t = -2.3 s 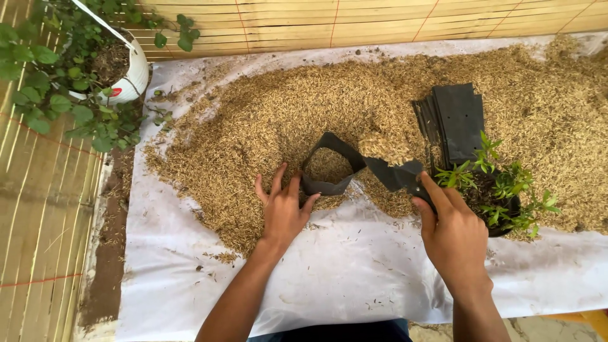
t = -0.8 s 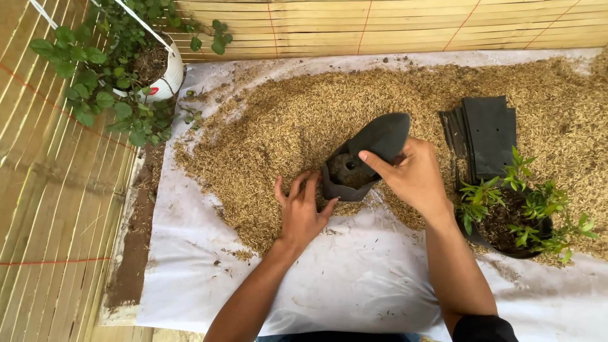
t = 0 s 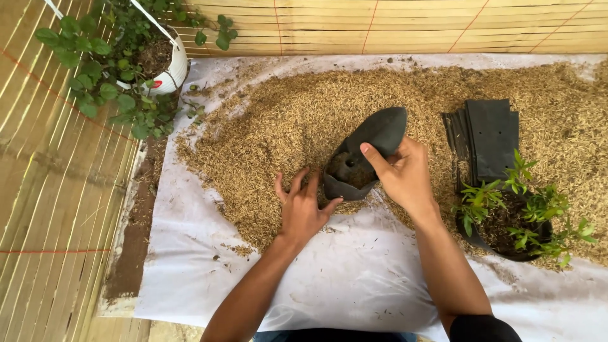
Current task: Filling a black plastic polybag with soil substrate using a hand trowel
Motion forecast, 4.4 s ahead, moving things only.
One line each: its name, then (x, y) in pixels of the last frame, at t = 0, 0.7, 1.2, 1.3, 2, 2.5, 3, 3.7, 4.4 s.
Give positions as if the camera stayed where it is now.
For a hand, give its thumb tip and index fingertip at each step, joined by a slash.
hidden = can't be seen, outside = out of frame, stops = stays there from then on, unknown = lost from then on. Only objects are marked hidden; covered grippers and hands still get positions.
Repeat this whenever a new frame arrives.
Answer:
black hand trowel: (375, 138) (374, 133) (377, 134) (379, 133) (391, 140) (385, 142) (371, 132) (383, 130) (392, 141)
right hand: (363, 148)/(362, 143) (366, 141)/(361, 136) (371, 142)/(366, 133) (369, 142)/(363, 132) (385, 152)/(382, 154) (371, 153)/(381, 173) (361, 143)/(363, 153) (378, 141)/(375, 141) (383, 150)/(382, 161)

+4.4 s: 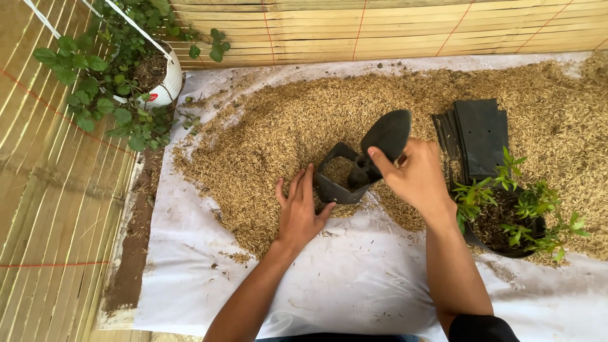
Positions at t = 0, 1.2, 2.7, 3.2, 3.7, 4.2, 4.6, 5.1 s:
black hand trowel: (382, 143) (367, 142) (364, 139) (363, 138) (375, 142) (366, 137) (376, 143) (360, 138)
left hand: (334, 205)/(312, 166) (337, 203)/(312, 171) (335, 204)/(316, 177) stops
right hand: (374, 152)/(373, 163) (358, 154)/(358, 167) (353, 147)/(354, 164) (356, 147)/(359, 158) (360, 153)/(372, 178) (357, 148)/(359, 165) (369, 152)/(371, 171) (349, 146)/(355, 166)

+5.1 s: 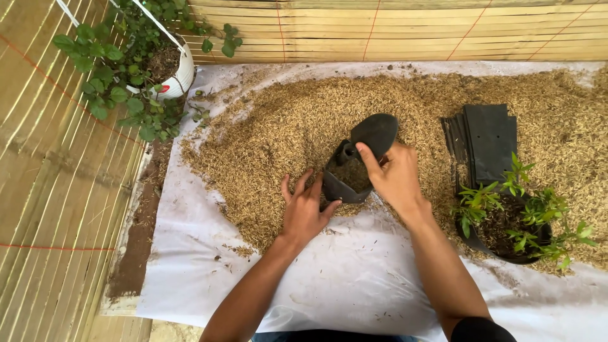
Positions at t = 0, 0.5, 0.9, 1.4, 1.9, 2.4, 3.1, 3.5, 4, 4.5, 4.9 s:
black hand trowel: (370, 138) (369, 138) (381, 135) (396, 156) (359, 153) (382, 150) (369, 155) (448, 163) (400, 213) (398, 188) (400, 174)
left hand: (339, 203)/(321, 175) (340, 202)/(322, 175) (341, 203)/(322, 176) (342, 189)/(340, 166) (338, 187)/(342, 187) (358, 209)/(322, 160) (350, 210)/(323, 168) (349, 207)/(323, 168) (344, 203)/(317, 165) stops
right hand: (357, 145)/(362, 165) (359, 149)/(359, 165) (373, 147)/(378, 165) (389, 168)/(397, 186) (349, 168)/(365, 185) (367, 162)/(385, 181) (353, 164)/(360, 176) (422, 193)/(442, 178) (413, 238)/(410, 223) (408, 212)/(403, 193) (402, 193)/(399, 173)

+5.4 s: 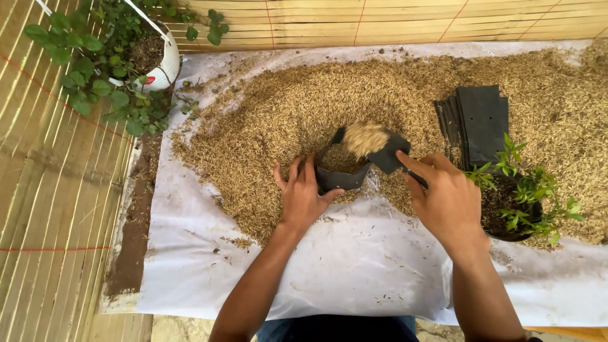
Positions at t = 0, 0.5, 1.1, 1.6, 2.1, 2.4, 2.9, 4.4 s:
black hand trowel: (387, 153) (423, 109) (343, 140) (364, 123) (373, 116) (376, 122) (353, 134) (381, 127)
right hand: (409, 179)/(398, 158) (382, 128)/(375, 108) (342, 160)/(327, 148) (354, 143)/(344, 130) (361, 130)/(357, 128) (373, 136)/(366, 139) (344, 148)/(348, 159) (372, 139)/(375, 163)

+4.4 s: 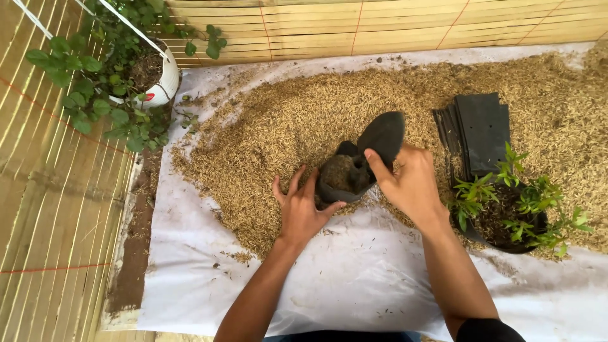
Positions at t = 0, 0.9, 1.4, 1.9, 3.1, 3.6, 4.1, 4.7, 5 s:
black hand trowel: (378, 143) (352, 137) (371, 141) (350, 135) (355, 126) (373, 140) (380, 140) (346, 143) (362, 132)
right hand: (370, 155)/(374, 178) (347, 149)/(356, 172) (365, 157)/(374, 177) (340, 151)/(359, 176) (350, 138)/(363, 158) (366, 159)/(375, 179) (373, 153)/(391, 180) (339, 158)/(354, 182) (354, 146)/(370, 172)

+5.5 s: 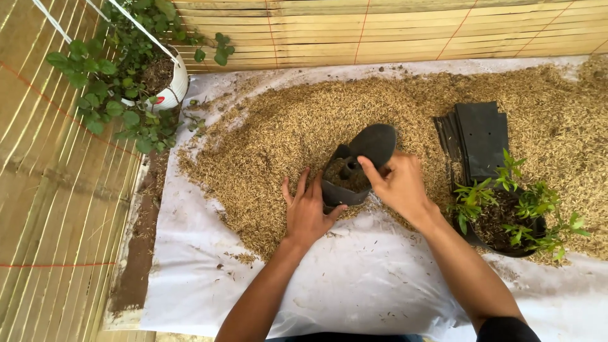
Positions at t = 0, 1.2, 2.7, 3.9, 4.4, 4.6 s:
black hand trowel: (370, 148) (350, 136) (363, 149) (361, 131) (372, 146) (379, 149)
right hand: (359, 163)/(375, 189) (343, 149)/(355, 170) (353, 164)/(361, 186) (354, 143)/(357, 161) (359, 157)/(365, 167) (362, 163)/(361, 157)

